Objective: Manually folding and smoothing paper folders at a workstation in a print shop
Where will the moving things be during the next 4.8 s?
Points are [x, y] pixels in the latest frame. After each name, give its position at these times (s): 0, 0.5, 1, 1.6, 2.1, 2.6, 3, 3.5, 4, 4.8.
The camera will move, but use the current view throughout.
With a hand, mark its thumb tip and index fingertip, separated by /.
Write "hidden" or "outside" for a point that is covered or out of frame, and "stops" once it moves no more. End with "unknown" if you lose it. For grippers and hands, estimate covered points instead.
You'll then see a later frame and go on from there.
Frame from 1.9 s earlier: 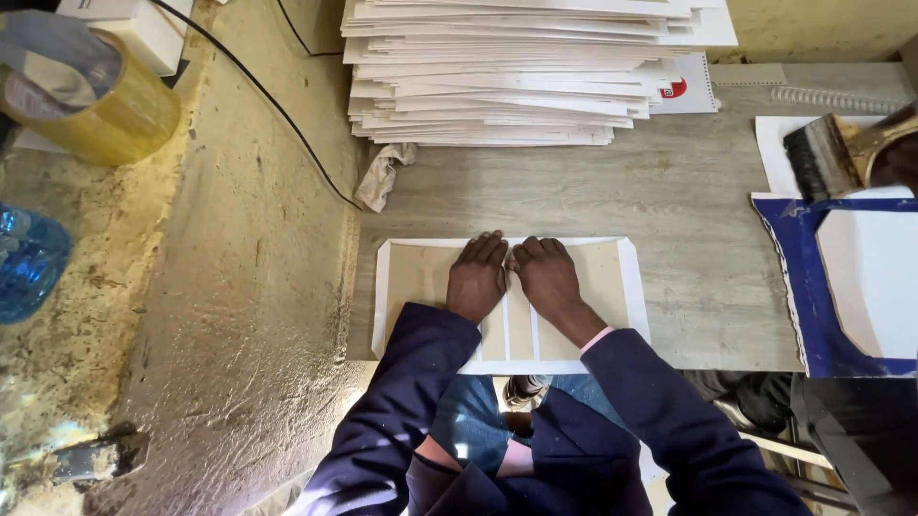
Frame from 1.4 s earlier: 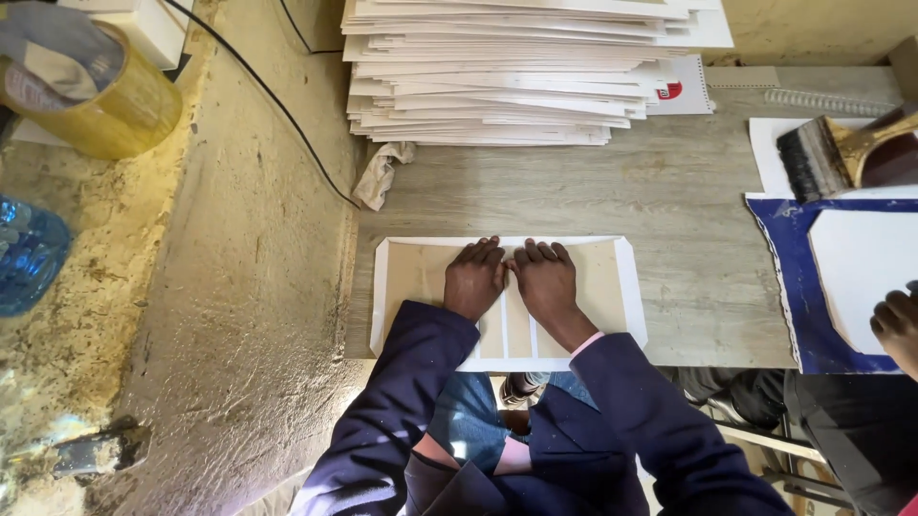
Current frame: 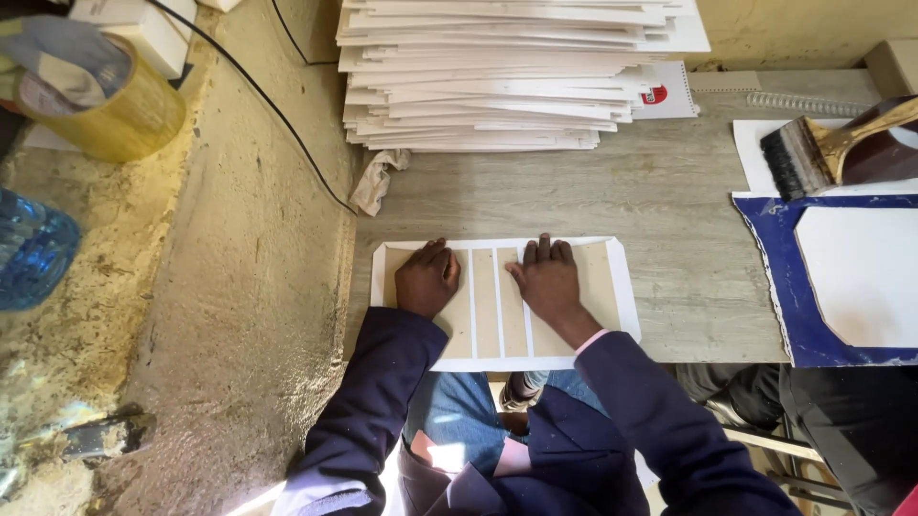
white paper folder with cardboard panels: [503, 302] [501, 306] [505, 307] [508, 299] [506, 303] [506, 303] [503, 304] [504, 329] [504, 349] [512, 337]
crumpled white cloth: [376, 181] [378, 171] [523, 242] [484, 235] [605, 233] [406, 232] [423, 206] [454, 183] stops
left hand: [449, 256]/[449, 251] [405, 206]/[403, 183] [522, 267]/[523, 232] [449, 250]/[445, 237] [445, 255]/[445, 254] [453, 263]/[448, 272] [449, 322]/[432, 358] [400, 355]/[387, 352] [409, 361]/[394, 358] [470, 302]/[433, 271]
right hand: [506, 265]/[530, 243] [523, 272]/[564, 241] [524, 245]/[524, 229] [484, 243]/[477, 234] [605, 239]/[602, 232] [408, 238]/[399, 235] [435, 227]/[427, 198] [476, 265]/[480, 237] [476, 269]/[494, 250] [467, 267]/[462, 253]

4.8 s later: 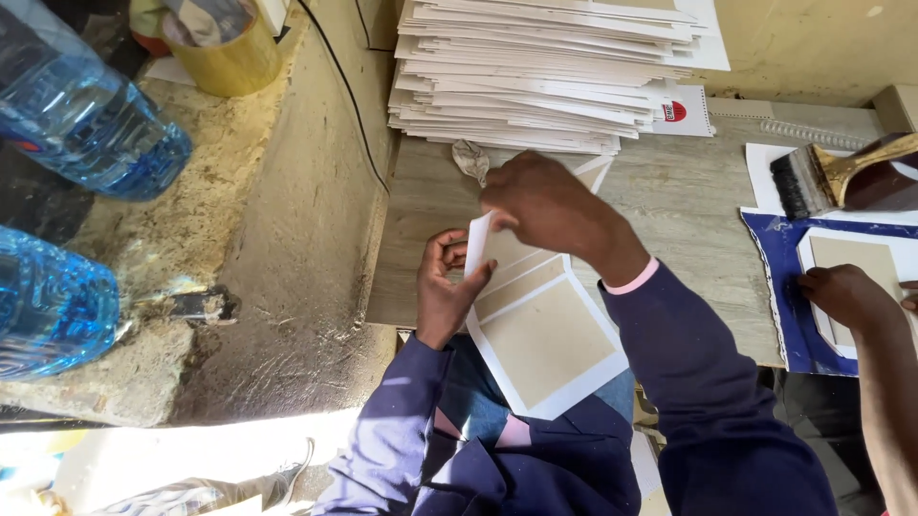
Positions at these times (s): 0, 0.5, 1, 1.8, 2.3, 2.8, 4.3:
white paper folder with cardboard panels: [534, 284] [590, 213] [532, 270] [527, 278] stops
left hand: [494, 262]/[463, 233] [493, 297]/[489, 287] [434, 222]/[431, 212] [517, 249]/[516, 241] [520, 249]/[524, 233] [510, 243]/[508, 219] [473, 237]/[474, 226]
right hand: [496, 229]/[492, 216] [633, 117]/[637, 105] [621, 227]/[617, 219] [531, 248]/[538, 231] [525, 252]/[533, 229] [521, 250]/[537, 237] [483, 214]/[477, 212]

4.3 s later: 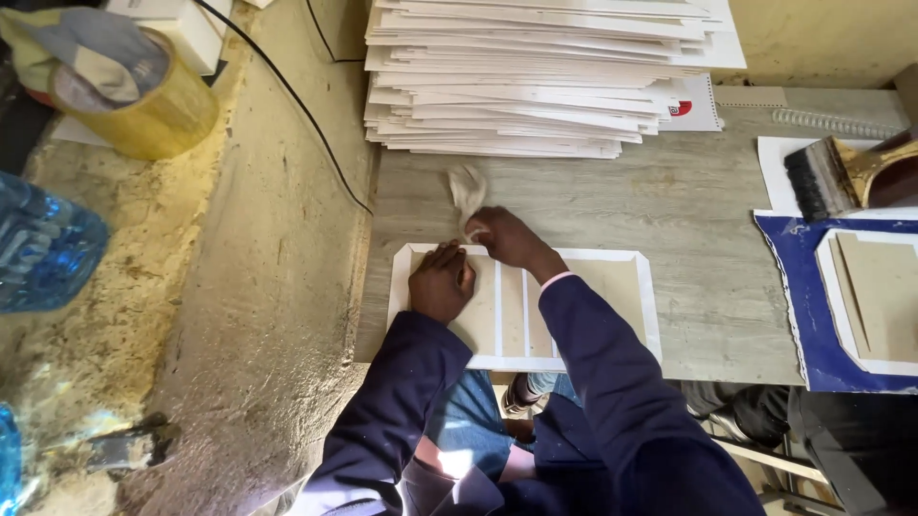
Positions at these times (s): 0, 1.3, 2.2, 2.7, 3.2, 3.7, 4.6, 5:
white paper folder with cardboard panels: [524, 308] [518, 313] [497, 375] [501, 338] [508, 340] [520, 353] stops
crumpled white cloth: [468, 196] [407, 203] [541, 174] stops
left hand: [465, 263]/[465, 250] [472, 276]/[464, 283] [405, 365]/[392, 350] [411, 238]/[420, 231] [425, 236]/[433, 228] [448, 229]/[453, 228] [456, 257]/[462, 246] [463, 234]/[472, 228]
right hand: [475, 236]/[469, 234] [407, 251]/[410, 250] [536, 302]/[534, 299] [549, 202]/[537, 198] [553, 216]/[554, 203] [583, 227]/[579, 227] [593, 243]/[593, 244] [580, 230]/[572, 225]

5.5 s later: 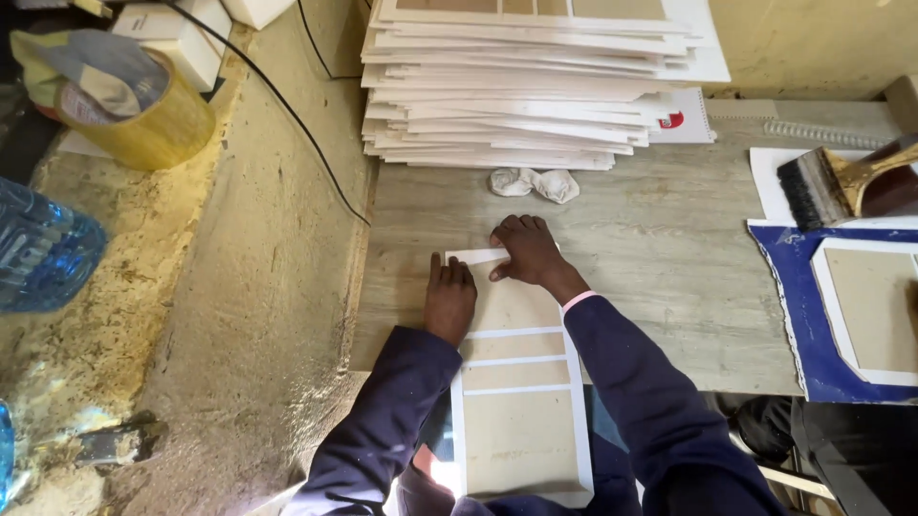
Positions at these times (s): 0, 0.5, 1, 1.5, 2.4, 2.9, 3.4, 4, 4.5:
white paper folder with cardboard panels: [515, 360] [514, 364] [514, 365] [513, 364] [527, 357] [562, 323] [534, 362] [514, 358] [513, 363]
crumpled white cloth: [534, 183] [534, 183] [534, 183] [441, 243] [532, 213] stops
left hand: [459, 282]/[465, 269] [479, 274]/[483, 255] [475, 273]/[475, 250] [469, 278]/[472, 272] [433, 272]/[447, 263] [429, 264]/[443, 255] [453, 261]/[459, 256] [448, 254]/[451, 249] [448, 264]/[452, 255]
right hand: [491, 277]/[496, 244] [493, 279]/[500, 268] [501, 277]/[534, 264] [455, 253]/[451, 247] [469, 463]/[469, 458] [685, 212]/[700, 217] [590, 250]/[589, 242] [583, 259]/[585, 253] [586, 254]/[582, 261]

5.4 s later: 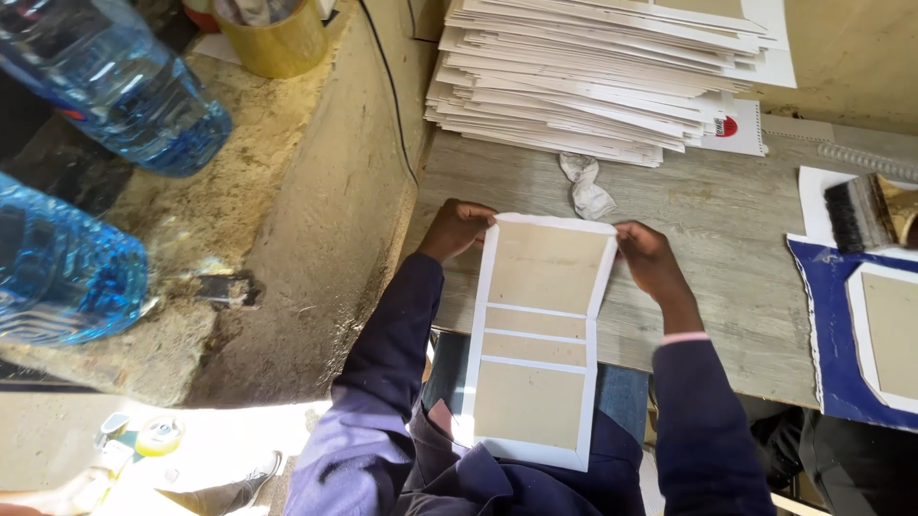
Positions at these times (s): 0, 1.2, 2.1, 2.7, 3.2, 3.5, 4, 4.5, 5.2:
white paper folder with cardboard panels: [536, 335] [529, 339] [530, 338] [538, 341] [601, 111] [543, 271] stops
crumpled white cloth: [585, 186] [585, 186] [597, 198] [693, 246] [698, 254] [732, 268] [608, 238] [600, 247] [576, 236]
left hand: [491, 221]/[497, 214] [512, 240]/[517, 229] [506, 243]/[511, 238] [502, 311]/[491, 314] [557, 223]/[590, 180] [540, 322]/[555, 288] [530, 250]/[530, 226] [527, 249]/[526, 226] [508, 239]/[510, 217]
right hand: [621, 234]/[605, 234] [522, 253]/[546, 234] [597, 241]/[594, 238] [658, 277]/[657, 276] [659, 283]/[660, 278] [737, 296]/[736, 291] [545, 277]/[548, 281] [544, 286]/[545, 292] [523, 288]/[526, 296]

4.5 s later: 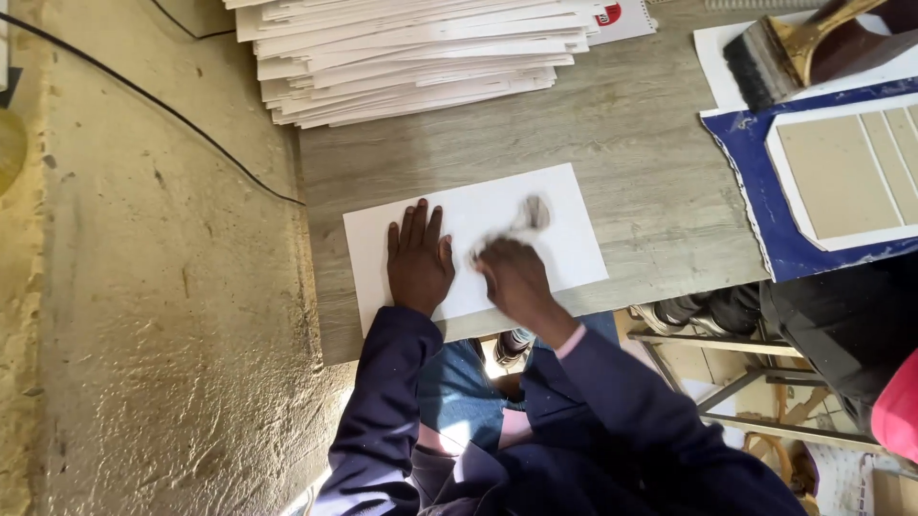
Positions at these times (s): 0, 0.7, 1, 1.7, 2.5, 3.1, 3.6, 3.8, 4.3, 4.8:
crumpled white cloth: [519, 224] [491, 221] [496, 193] [528, 188] [527, 211] [515, 221] [543, 212] [591, 187] [589, 160] [494, 227]
left hand: [448, 236]/[438, 209] [425, 231]/[417, 207] stops
right hand: [480, 268]/[484, 272] [460, 278]/[466, 284] [449, 234]/[453, 237] [483, 221]/[488, 227] [499, 246]/[505, 251] [492, 260]/[502, 261] [521, 244]/[531, 245] [559, 204]/[567, 215] [558, 182]/[570, 185] [483, 269]/[489, 269]

